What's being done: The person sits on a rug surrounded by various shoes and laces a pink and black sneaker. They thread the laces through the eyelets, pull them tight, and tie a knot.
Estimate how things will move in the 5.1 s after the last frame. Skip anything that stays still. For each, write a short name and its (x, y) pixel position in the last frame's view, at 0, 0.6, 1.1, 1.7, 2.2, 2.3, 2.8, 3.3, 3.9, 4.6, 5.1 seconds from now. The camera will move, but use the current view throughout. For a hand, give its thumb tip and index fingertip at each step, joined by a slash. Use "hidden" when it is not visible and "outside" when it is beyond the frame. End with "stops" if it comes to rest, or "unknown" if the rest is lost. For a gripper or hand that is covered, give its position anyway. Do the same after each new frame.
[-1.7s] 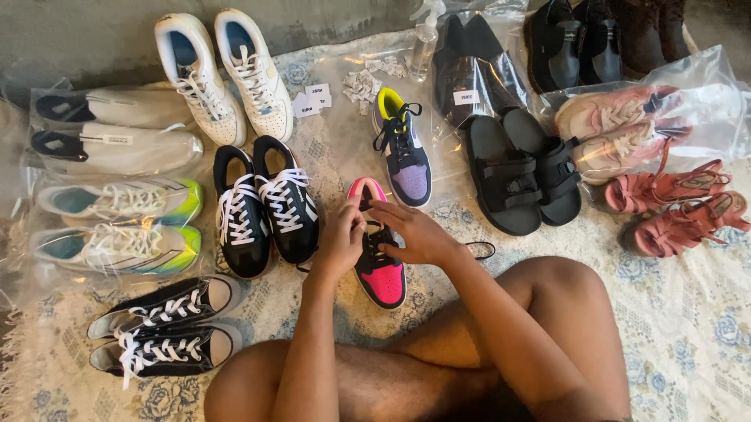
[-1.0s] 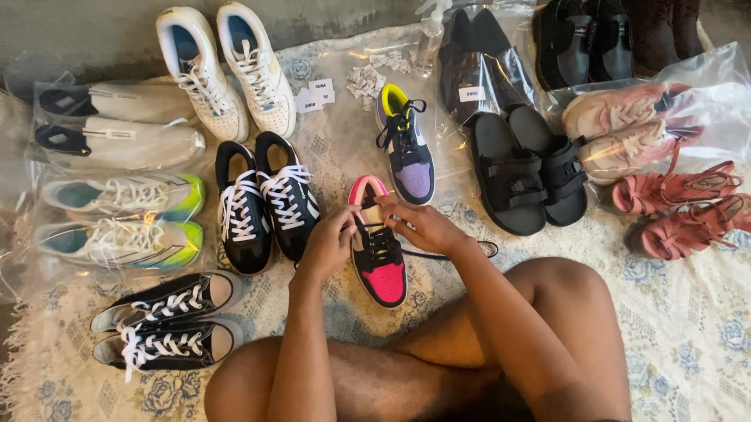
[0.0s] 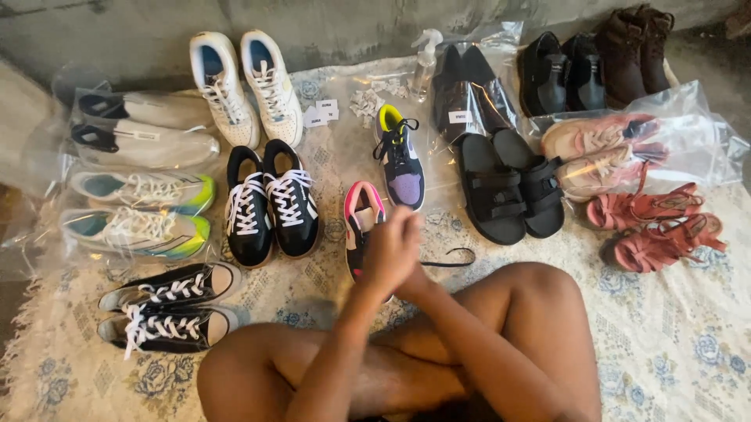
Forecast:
pink and black sneaker: (365, 232) (365, 232) (365, 232) (365, 232) (365, 232) (365, 232) (365, 232) (362, 243) (363, 246) (358, 252) (358, 252)
black shoelace: (437, 261) (438, 257) (388, 242) (401, 252) (368, 250) (363, 248) (364, 248) (362, 245) (364, 247) (356, 254) (356, 255)
left hand: (419, 217)/(419, 225) (442, 262)/(444, 255) (404, 269)/(404, 239) (416, 304)/(425, 264) (361, 246)/(371, 232) (360, 257)/(364, 242) (348, 244)/(352, 242) (348, 241)/(349, 242) (344, 240)/(346, 236) (350, 238)/(344, 234) (349, 237)/(340, 234)
right hand: (367, 264)/(383, 269) (400, 280)/(370, 248) (418, 198)/(383, 206) (425, 208)/(403, 190) (375, 239)/(377, 233) (367, 244)/(372, 242) (358, 256)/(358, 250) (352, 256)/(351, 245) (375, 239)/(372, 230) (361, 239)/(349, 237) (355, 241)/(348, 240)

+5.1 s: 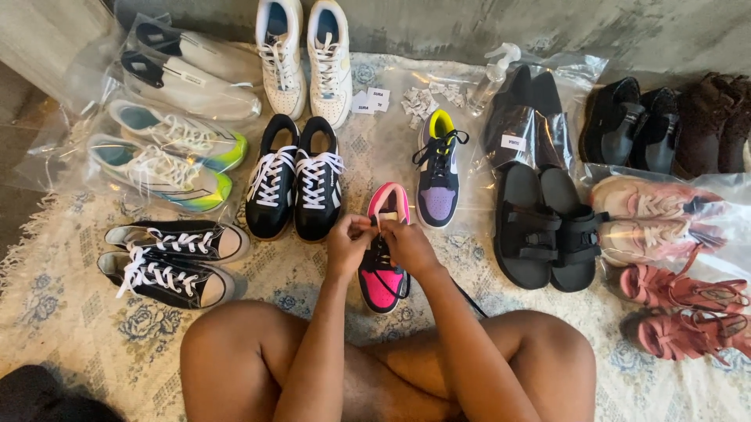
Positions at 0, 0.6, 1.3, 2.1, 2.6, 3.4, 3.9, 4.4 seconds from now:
black shoelace: (383, 250) (393, 246) (415, 245) (384, 248) (389, 248) (400, 244) (410, 249) (393, 246)
left hand: (379, 230)/(371, 224) (388, 223)/(368, 218) (364, 208)/(359, 202) (381, 217)/(370, 202) (388, 217)/(375, 207) (389, 224)/(388, 212) stops
right hand: (385, 236)/(378, 233) (415, 229)/(411, 231) (502, 261)/(495, 259) (388, 231)/(391, 226) (404, 234)/(400, 231) (424, 222)/(422, 222) (445, 225)/(439, 225) (399, 245)/(412, 239)

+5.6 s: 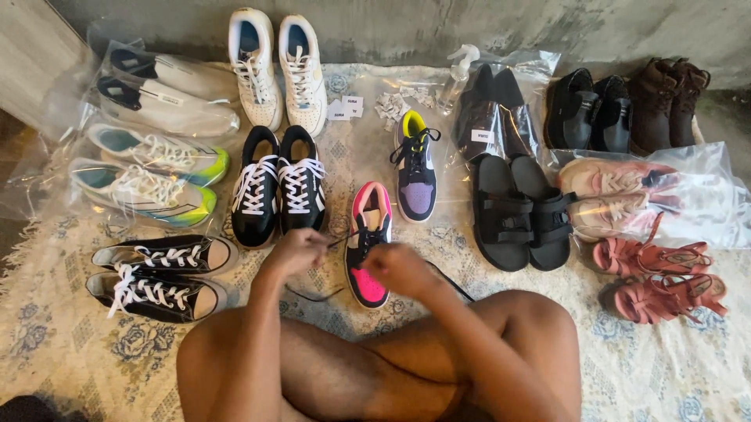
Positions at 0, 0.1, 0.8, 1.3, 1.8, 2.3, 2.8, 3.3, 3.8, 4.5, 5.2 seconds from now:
black shoelace: (365, 240) (371, 244) (372, 245) (372, 244) (373, 241) (375, 235) (376, 242) (379, 247) (376, 248) (376, 244) (379, 238)
left hand: (324, 258)/(328, 246) (313, 265)/(314, 259) (363, 238)/(355, 242) (354, 231)/(349, 240) (349, 238)/(348, 247) (334, 214)/(343, 221) (354, 250)/(346, 246) (374, 241)/(363, 243) (370, 235)/(364, 241) (377, 227)/(383, 238) (362, 216)/(365, 227)
right hand: (369, 269)/(369, 269) (395, 253)/(399, 249) (383, 241)/(394, 238) (390, 243)/(396, 242) (409, 240)/(409, 247) (444, 211)/(443, 237) (417, 248)/(425, 254) (390, 243)/(398, 242) (387, 258)/(394, 251) (396, 229)/(391, 243) (425, 210)/(411, 225)

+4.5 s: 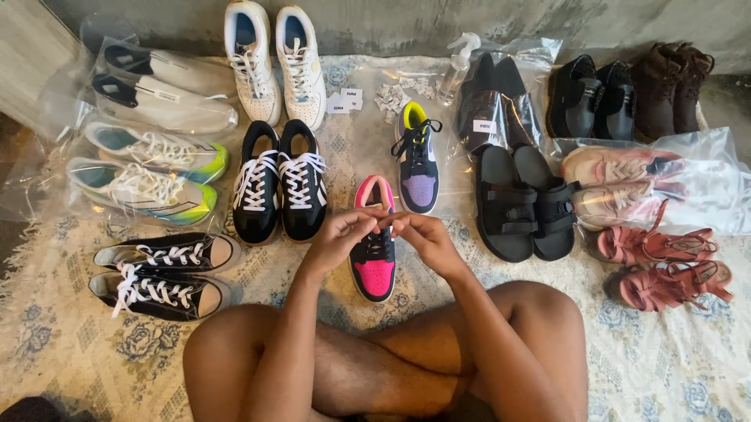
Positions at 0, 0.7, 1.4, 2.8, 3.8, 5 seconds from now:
black shoelace: (375, 239) (378, 233) (376, 232) (381, 241) (392, 233) (410, 231)
left hand: (376, 222)/(382, 233) (360, 211)/(364, 222) (347, 226)/(351, 233) (355, 228)/(359, 244) (374, 228)/(380, 219) (409, 235)/(405, 231)
right hand: (395, 224)/(391, 238) (424, 203)/(410, 219) (406, 231)/(407, 237) (432, 256)/(454, 264) (437, 210)/(436, 205) (500, 183)/(487, 180)

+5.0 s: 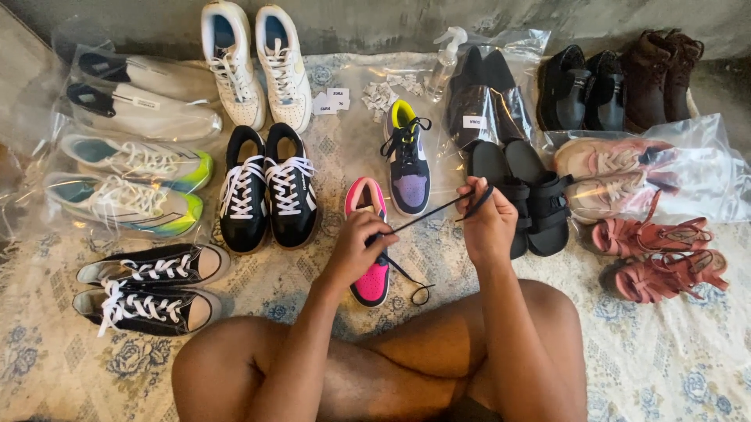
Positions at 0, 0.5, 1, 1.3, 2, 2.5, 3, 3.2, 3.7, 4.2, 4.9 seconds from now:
black shoelace: (397, 234) (403, 256) (379, 239) (380, 239) (382, 249) (382, 250) (382, 251) (382, 250) (380, 250) (373, 253) (360, 244)
left hand: (396, 238)/(392, 234) (419, 270)/(417, 272) (372, 235)/(367, 246) (359, 216)/(367, 223) (376, 237)/(379, 228) (373, 236)/(378, 227) (372, 232)/(374, 222) (376, 232)/(376, 226) (371, 227)/(372, 230) (366, 228)/(369, 231) (362, 228)/(366, 227)
right hand: (484, 182)/(471, 179) (418, 209)/(428, 196) (407, 227)/(403, 220) (411, 224)/(408, 212) (388, 228)/(390, 220) (386, 228)/(387, 222) (382, 230)/(386, 223) (381, 230)/(386, 224) (376, 232)/(386, 222) (388, 252)/(387, 248) (356, 261)/(356, 255)

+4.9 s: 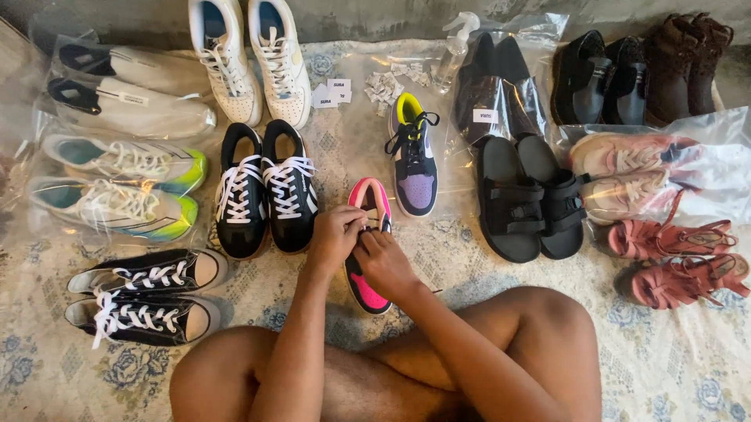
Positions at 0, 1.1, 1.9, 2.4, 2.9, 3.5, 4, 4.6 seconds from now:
black shoelace: (363, 238) (380, 231) (383, 235) (377, 234) (385, 239) (377, 237) (383, 244) (384, 239)
left hand: (365, 222)/(369, 220) (344, 214)/(344, 214) (364, 218)/(364, 217) (333, 211)/(334, 208) (377, 224)/(372, 219) (345, 211)/(343, 213) (379, 223)/(377, 211) (371, 217)/(366, 219)
right hand: (358, 255)/(358, 249) (408, 232)/(422, 241) (405, 238)/(414, 244) (398, 226)/(419, 238) (395, 227)/(415, 241) (386, 229)/(395, 235) (396, 216)/(402, 229) (399, 215)/(402, 227)

